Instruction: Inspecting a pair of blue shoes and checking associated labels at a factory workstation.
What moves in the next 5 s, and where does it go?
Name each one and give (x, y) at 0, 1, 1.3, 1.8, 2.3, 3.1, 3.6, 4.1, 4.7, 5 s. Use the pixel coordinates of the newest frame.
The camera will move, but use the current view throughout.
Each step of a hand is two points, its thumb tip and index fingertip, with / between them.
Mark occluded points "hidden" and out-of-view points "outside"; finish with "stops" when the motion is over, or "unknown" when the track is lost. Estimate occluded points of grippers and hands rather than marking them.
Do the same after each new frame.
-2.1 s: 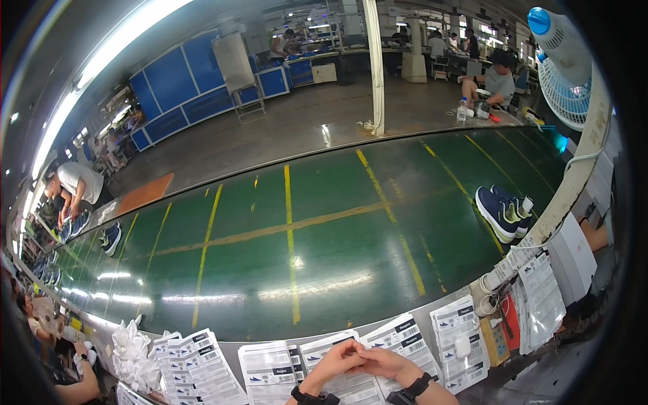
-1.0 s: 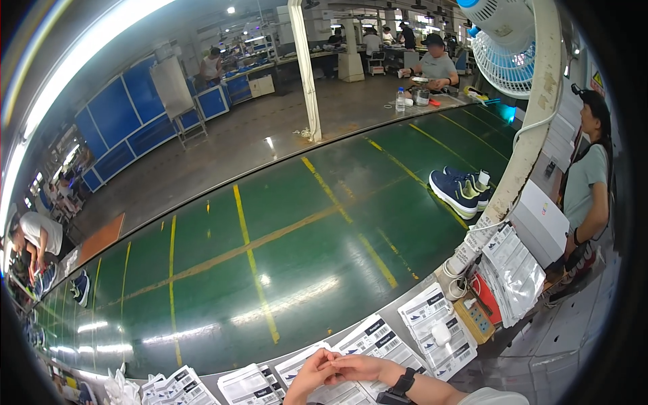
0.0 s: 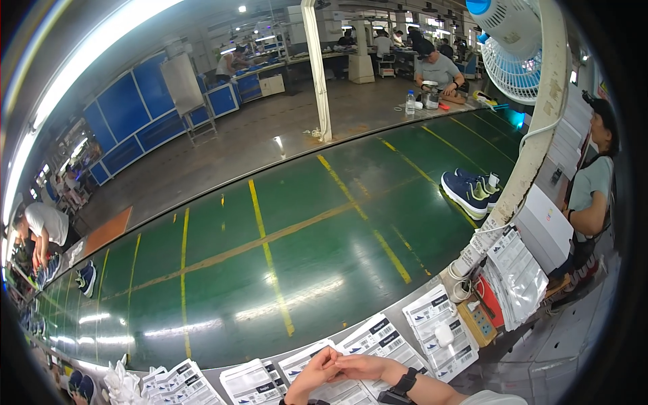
navy sneaker with lime lining: (75, 383) (75, 383) (75, 383) outside outside outside (323, 385) (336, 388) stops
navy sneaker with lime lining: (86, 389) (86, 389) (86, 389) (140, 399) (142, 398) outside (353, 378) (356, 383) (361, 377) (367, 383)
left hand: (342, 362)/(335, 361) (352, 359)/(350, 350) (282, 379)/(260, 356) (138, 392)/(118, 393) (139, 387)/(125, 389) (315, 402)/(318, 396) outside/(312, 374) outside/(334, 377) outside/(318, 385) outside/(314, 388)
right hand: (336, 361)/(321, 370) (350, 350)/(333, 358) (353, 340)/(334, 347) (360, 334)/(340, 339) (353, 329)/(337, 335) (363, 396)/(362, 354) (379, 397)/(368, 361) (392, 385)/(367, 366) (390, 396)/(389, 365) (398, 392)/(391, 373)

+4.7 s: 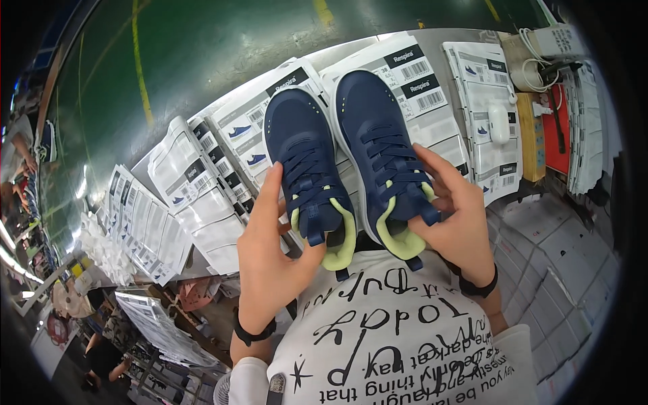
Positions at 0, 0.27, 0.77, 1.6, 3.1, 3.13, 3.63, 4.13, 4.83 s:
navy sneaker with lime lining: (309, 177) (304, 180) (313, 199) (311, 181) (319, 133) stops
navy sneaker with lime lining: (383, 162) (402, 195) (434, 171) (451, 169) (400, 123) stops
sheet of shoe labels: (119, 223) (119, 223) (119, 223) (119, 223) (119, 223) (132, 238) (103, 283) (93, 246) (126, 221)
barcode label sticker: hidden hidden hidden hidden hidden hidden (144, 301) (204, 229) (561, 100)
left hand: (312, 232)/(281, 163) (309, 234)/(275, 168) (286, 248)/(266, 182) (343, 203)/(348, 162) (150, 238)/(137, 234) (149, 241)/(136, 240) (110, 300)/(102, 290) (169, 277)/(134, 245) (145, 247)/(127, 231)
right hand: (410, 206)/(418, 139) (435, 211)/(428, 160) (468, 199)/(476, 142) (498, 216)/(505, 171) (488, 169)/(477, 117) (491, 168)/(480, 116) (532, 116)/(524, 85) (264, 294)/(243, 278) (564, 103)/(544, 82)

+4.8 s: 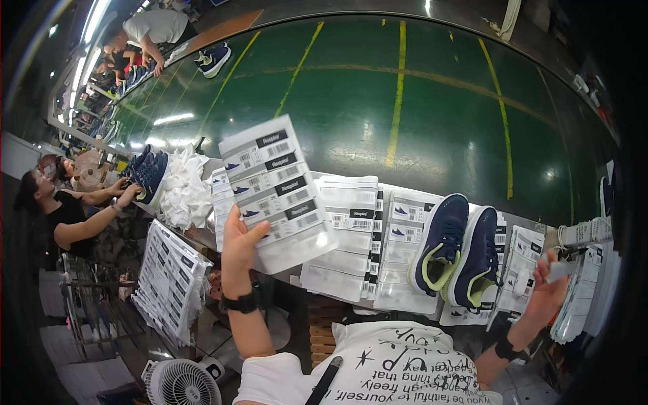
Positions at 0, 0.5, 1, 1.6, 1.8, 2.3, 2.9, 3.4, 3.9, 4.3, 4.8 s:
navy sneaker with lime lining: (441, 243) (441, 243) (445, 235) (459, 225) (506, 232) hidden (591, 274) stops
navy sneaker with lime lining: (477, 258) (477, 258) (480, 252) (492, 255) (535, 276) hidden hidden hidden hidden hidden hidden
barcode label sticker: (562, 269) (528, 285) (493, 269) (467, 262) (484, 297) hidden hidden hidden hidden hidden hidden
left hand: (272, 222)/(262, 200) (264, 209)/(251, 186) (435, 305)/(457, 275) (447, 311)/(451, 289) (461, 337)/(483, 312) (567, 326)/(586, 320) (552, 298)/(567, 294) (477, 213)/(484, 225) (464, 203)/(481, 210) (459, 203)/(477, 214) (449, 202)/(466, 214)
right hand: (563, 271)/(557, 259) (519, 294)/(522, 292) (486, 297)/(503, 271) (525, 288)/(526, 264) (542, 321)/(548, 300) (530, 386)/(535, 378) (537, 353)/(538, 345) (506, 255)/(498, 251) (483, 193)/(473, 187) (481, 197)/(471, 192) (462, 196)/(453, 192)

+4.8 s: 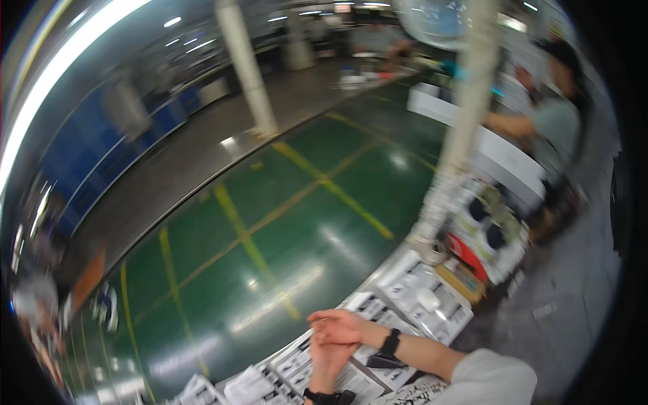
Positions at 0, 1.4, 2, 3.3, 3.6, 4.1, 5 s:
left hand: (317, 325)/(341, 314) (333, 331)/(346, 328) (315, 319)/(338, 311) (311, 319)/(327, 302) (311, 321)/(325, 304) (314, 320)/(328, 303) (308, 320)/(326, 306)
right hand: (321, 313)/(312, 319) (522, 221)/(521, 219) (314, 293)/(305, 311) (309, 299)/(301, 307) (308, 301)/(300, 307) (309, 301)/(301, 307) (305, 307)/(297, 314)

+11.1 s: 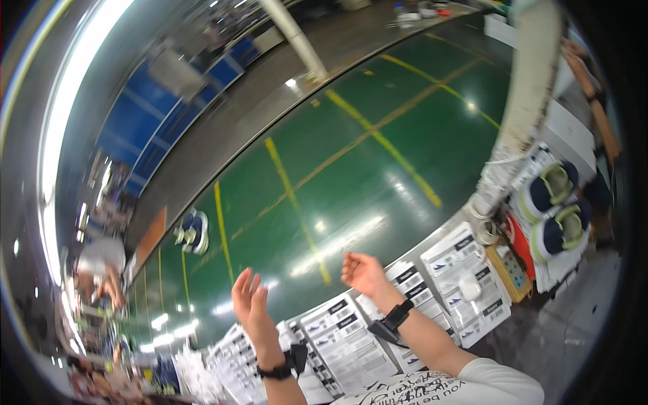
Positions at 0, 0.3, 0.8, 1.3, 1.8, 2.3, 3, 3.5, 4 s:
navy sneaker with lime lining: (185, 229) (185, 229) (185, 229) (185, 229) (192, 222) (188, 231) (302, 338) (306, 349) (306, 352)
navy sneaker with lime lining: (198, 233) (198, 233) (198, 233) (198, 233) (210, 227) (218, 219) (366, 314) (406, 319) (393, 347)
left hand: (260, 289)/(244, 273) (255, 254)/(232, 252) (216, 261)/(195, 249) (207, 244)/(196, 239) (209, 239)/(199, 233) (218, 241)/(206, 238) (345, 384)/(333, 365) (337, 363)/(330, 359) (345, 380)/(319, 348)
right hand: (352, 254)/(348, 255) (357, 252)/(352, 253) (365, 254)/(360, 257) (374, 261)/(363, 265) (377, 262)/(362, 265) (374, 259)/(366, 258) (334, 356)/(359, 296) (387, 369)/(394, 298) (379, 402)/(376, 322)

